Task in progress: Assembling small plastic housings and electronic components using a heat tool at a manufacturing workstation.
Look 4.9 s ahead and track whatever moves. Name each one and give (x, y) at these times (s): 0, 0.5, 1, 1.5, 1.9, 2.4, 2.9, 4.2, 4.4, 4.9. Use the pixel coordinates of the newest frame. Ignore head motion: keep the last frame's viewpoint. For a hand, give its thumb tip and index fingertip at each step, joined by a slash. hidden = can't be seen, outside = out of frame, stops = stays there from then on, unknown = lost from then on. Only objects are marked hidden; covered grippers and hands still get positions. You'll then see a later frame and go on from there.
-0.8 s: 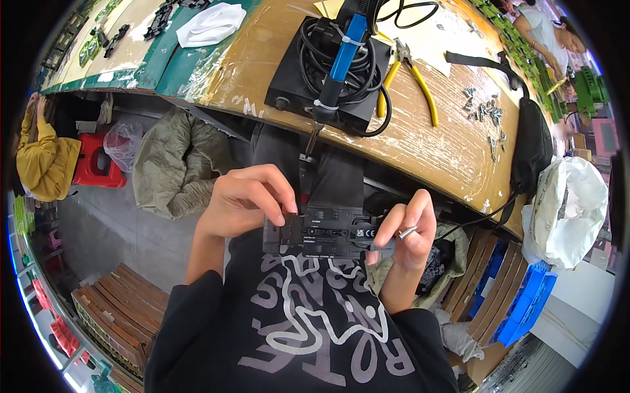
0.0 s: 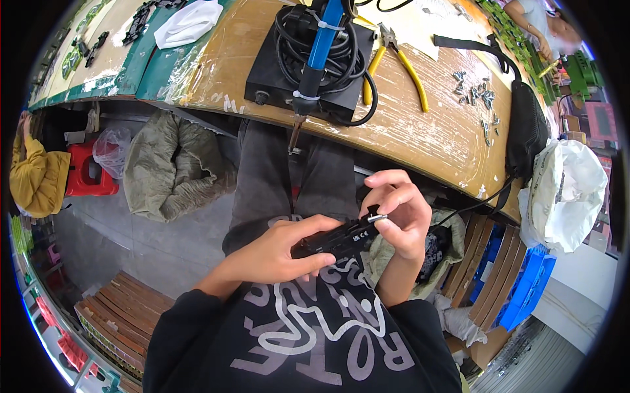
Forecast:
black plastic toy car chassis: (335, 239) (331, 230) (330, 227) (331, 221) (327, 218) (313, 246) (290, 238) (301, 199) stops
small silver peg: (377, 218) (372, 211) (371, 206) (370, 199) (363, 196) (350, 222) hidden hidden hidden hidden
left hand: (329, 264)/(341, 236) (324, 249)/(335, 219) (324, 243)/(337, 215) (323, 237)/(335, 207) (318, 234)/(331, 206) (305, 234)/(328, 225) (297, 216)/(313, 201) (299, 179)/(297, 167) (300, 178)/(300, 164) (299, 173)/(297, 162)
right hand: (374, 223)/(382, 213) (372, 215)/(379, 203) (371, 210)/(382, 200) (368, 202)/(381, 195) (366, 201)/(376, 192) (349, 224)/(347, 214) (321, 206)/(318, 189) (316, 196)/(322, 174) (315, 195)/(322, 174) (316, 193)/(321, 169)

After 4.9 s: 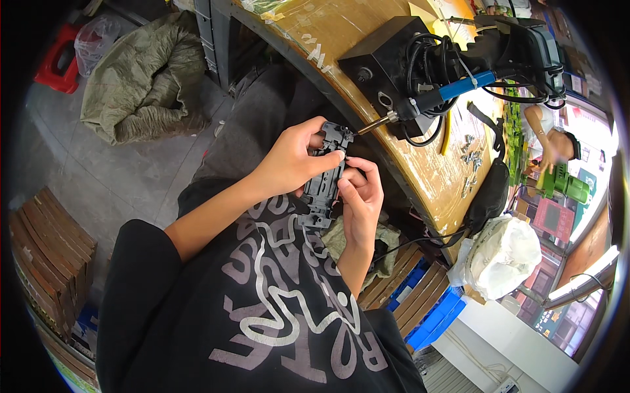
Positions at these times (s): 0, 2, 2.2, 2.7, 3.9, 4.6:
left hand: (339, 156)/(337, 145) (338, 155)/(336, 143) (341, 154)/(340, 141) (333, 151)/(332, 137) (313, 182)/(312, 178) outside
right hand: (340, 181)/(351, 161) (338, 185)/(347, 160) (341, 188)/(350, 159) (339, 187)/(347, 157) (361, 226)/(366, 222) (461, 153)/(464, 149)

